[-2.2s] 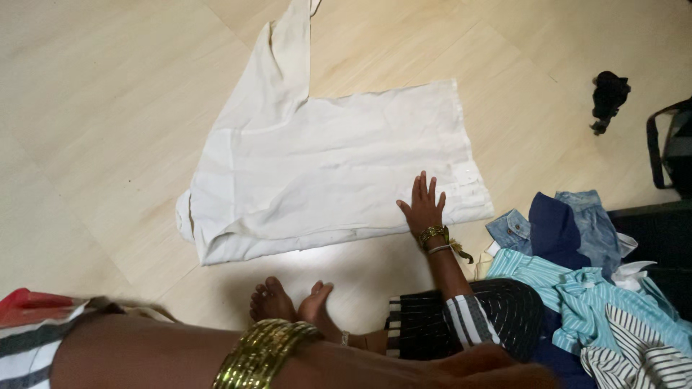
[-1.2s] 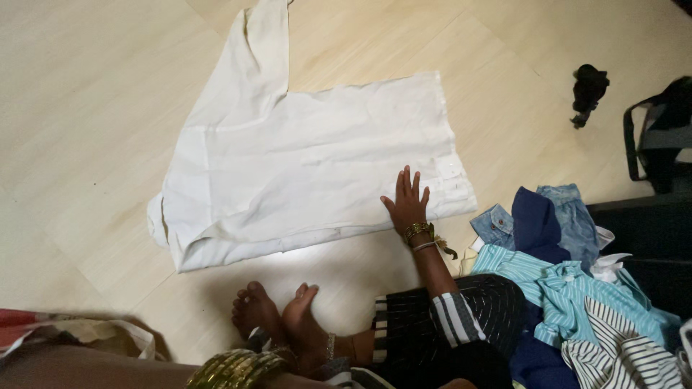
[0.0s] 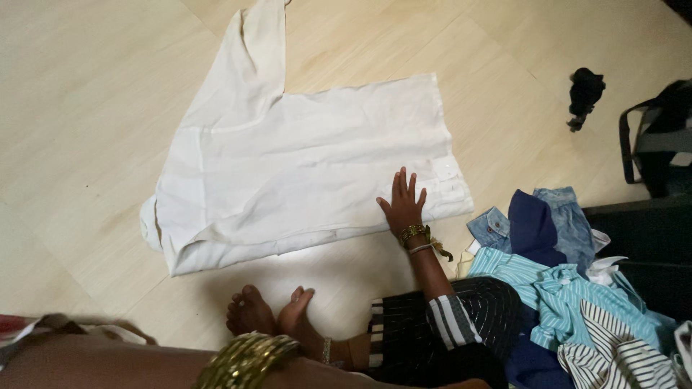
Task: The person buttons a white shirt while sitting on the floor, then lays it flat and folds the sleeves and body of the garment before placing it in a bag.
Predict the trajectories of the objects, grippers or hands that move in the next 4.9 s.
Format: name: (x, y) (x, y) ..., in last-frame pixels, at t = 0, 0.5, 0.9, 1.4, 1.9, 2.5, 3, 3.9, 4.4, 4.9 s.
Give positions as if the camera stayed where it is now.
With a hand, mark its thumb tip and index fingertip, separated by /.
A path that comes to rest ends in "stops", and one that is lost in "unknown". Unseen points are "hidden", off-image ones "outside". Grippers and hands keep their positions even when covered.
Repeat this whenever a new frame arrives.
left hand: (311, 292)/(302, 283) (316, 303)/(310, 289) (315, 310)/(310, 290) (303, 296)/(298, 286) (311, 298)/(304, 286) (376, 305)/(367, 276) (394, 312)/(390, 266) (323, 212)/(319, 167) (295, 218)/(284, 183) (259, 198)/(239, 169)
right hand: (380, 199)/(401, 173) (378, 198)/(399, 172) (379, 198)/(400, 172) (378, 198)/(399, 173) (378, 197)/(400, 172) (378, 195)/(398, 170) (379, 194)/(400, 170) (377, 194)/(397, 170) (312, 203)/(320, 175) (412, 184)/(429, 164)

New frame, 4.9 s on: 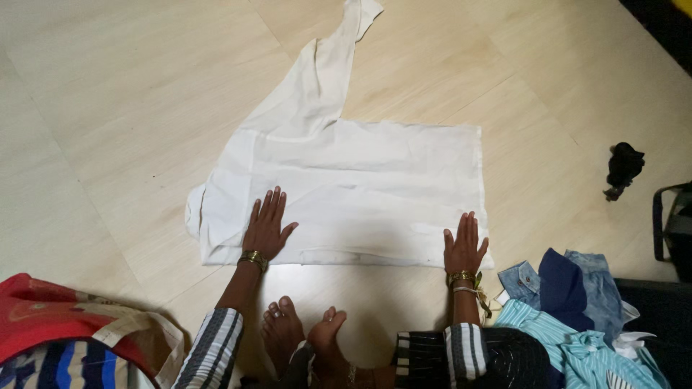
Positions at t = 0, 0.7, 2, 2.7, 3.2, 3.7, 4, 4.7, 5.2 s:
white long-sleeved shirt: (337, 186) (337, 186) (322, 179) (310, 190) (323, 215) (324, 225) (355, 225) stops
left hand: (296, 223)/(282, 192) (318, 218)/(312, 189) (318, 228)/(314, 201) (206, 224)/(208, 203) (245, 245)/(255, 245) (197, 306)/(197, 301) (336, 256)/(338, 253) (259, 223)/(263, 191) (245, 251)/(247, 243)
right hand: (446, 231)/(466, 213) (389, 163)/(395, 153) (288, 201)/(275, 195) (421, 130)/(431, 104) (481, 194)/(478, 191) (478, 231)/(460, 219) (440, 239)/(436, 212) (458, 222)/(461, 210) (517, 256)/(515, 242)

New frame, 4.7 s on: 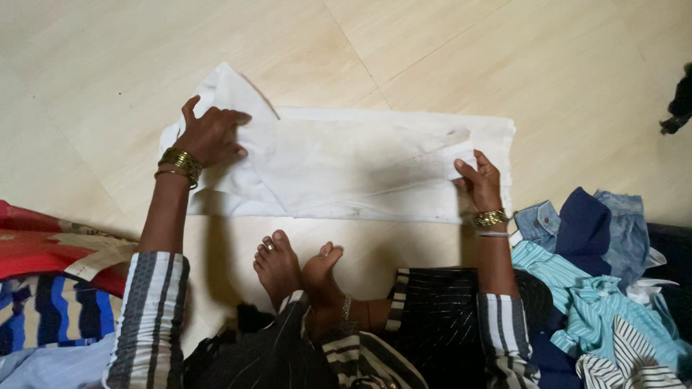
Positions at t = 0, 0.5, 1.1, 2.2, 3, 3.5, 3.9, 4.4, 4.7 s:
white long-sleeved shirt: (341, 162) (341, 161) (342, 163) (327, 160) (327, 160) (320, 159) (320, 155) (276, 145) (278, 146)
left hand: (243, 156)/(246, 121) (229, 185)/(230, 177) (242, 121)/(237, 123) (270, 142)/(238, 111) (330, 162)/(315, 126) (326, 168)/(311, 133) (332, 158)/(319, 130) (293, 136)/(311, 137) (319, 150)/(311, 119)
right hand: (459, 164)/(464, 151) (516, 204)/(517, 189) (497, 164)/(507, 151) (391, 170)/(414, 140) (430, 161)/(465, 144) (454, 165)/(489, 164) (456, 151)/(471, 144) (387, 159)/(398, 137) (418, 183)/(422, 170)

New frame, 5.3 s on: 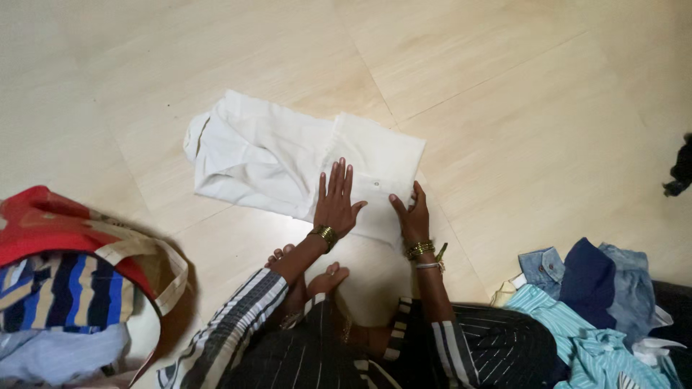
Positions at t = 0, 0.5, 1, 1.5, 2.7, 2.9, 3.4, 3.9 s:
white long-sleeved shirt: (308, 164) (366, 183) (377, 183) (364, 166) (383, 169) (383, 169) (383, 169) (378, 197)
left hand: (366, 201)/(348, 165) (380, 212)/(377, 181) (312, 173)/(310, 181) (342, 175)/(341, 167) (367, 207)/(374, 183) (368, 204)/(370, 180) (369, 201)/(359, 178) (364, 184)/(337, 165)
right hand: (392, 199)/(413, 185) (455, 203)/(463, 193) (365, 216)/(386, 176) (358, 222)/(381, 191) (407, 184)/(422, 159) (414, 172)/(428, 140) (390, 210)/(403, 190) (389, 225)/(403, 209)

